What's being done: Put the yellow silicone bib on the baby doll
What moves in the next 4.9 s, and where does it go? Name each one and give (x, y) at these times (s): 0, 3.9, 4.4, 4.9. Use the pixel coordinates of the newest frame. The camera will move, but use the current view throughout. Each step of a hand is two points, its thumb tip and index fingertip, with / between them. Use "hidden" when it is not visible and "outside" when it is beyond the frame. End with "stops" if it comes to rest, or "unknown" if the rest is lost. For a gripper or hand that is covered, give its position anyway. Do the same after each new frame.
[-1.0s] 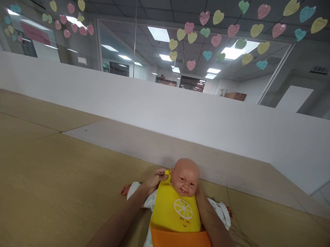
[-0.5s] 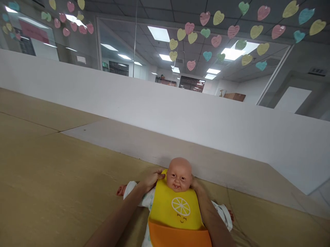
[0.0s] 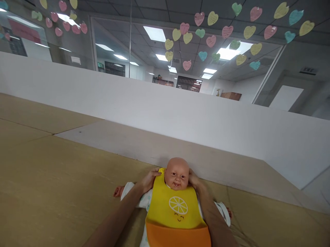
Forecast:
yellow silicone bib with orange pocket: (175, 214) (174, 204) (174, 204) (175, 206)
left hand: (163, 176)/(163, 173) (140, 188)/(149, 180) (137, 182)/(144, 178) (151, 200)/(161, 194)

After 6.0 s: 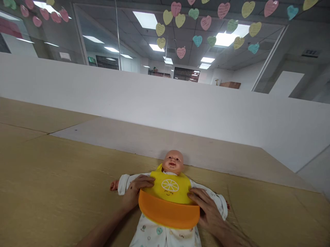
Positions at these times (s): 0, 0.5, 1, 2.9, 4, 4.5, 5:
left hand: (150, 187)/(153, 186) (142, 177)/(148, 176) (150, 184)/(153, 179) (161, 168)/(158, 173) (163, 169)/(161, 174) (160, 172)/(158, 175) (162, 167)/(159, 168)
right hand: (193, 208)/(186, 196) (202, 194)/(197, 190) (182, 179)/(180, 167) (184, 176)/(181, 178) (185, 176)/(181, 176) stops

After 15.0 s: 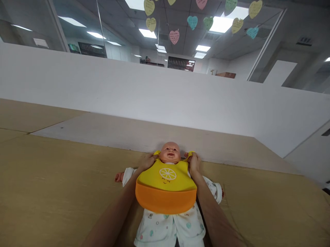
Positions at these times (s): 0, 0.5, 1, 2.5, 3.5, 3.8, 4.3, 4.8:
yellow silicone bib with orange pocket: (167, 185) (168, 184) (169, 184) (173, 182) stops
left hand: (159, 156)/(159, 159) (156, 156)/(155, 156) (153, 157)/(153, 154) (159, 157)/(159, 156) (136, 184)/(146, 171) (133, 177)/(141, 167) (132, 170)/(139, 163) (134, 171)/(140, 163)
right hand: (191, 153)/(187, 154) (185, 152)/(190, 149) (180, 163)/(186, 156) (183, 167)/(182, 164) (201, 190)/(197, 175) (207, 186)/(202, 176) (207, 183)/(202, 173) (206, 182)/(201, 172)

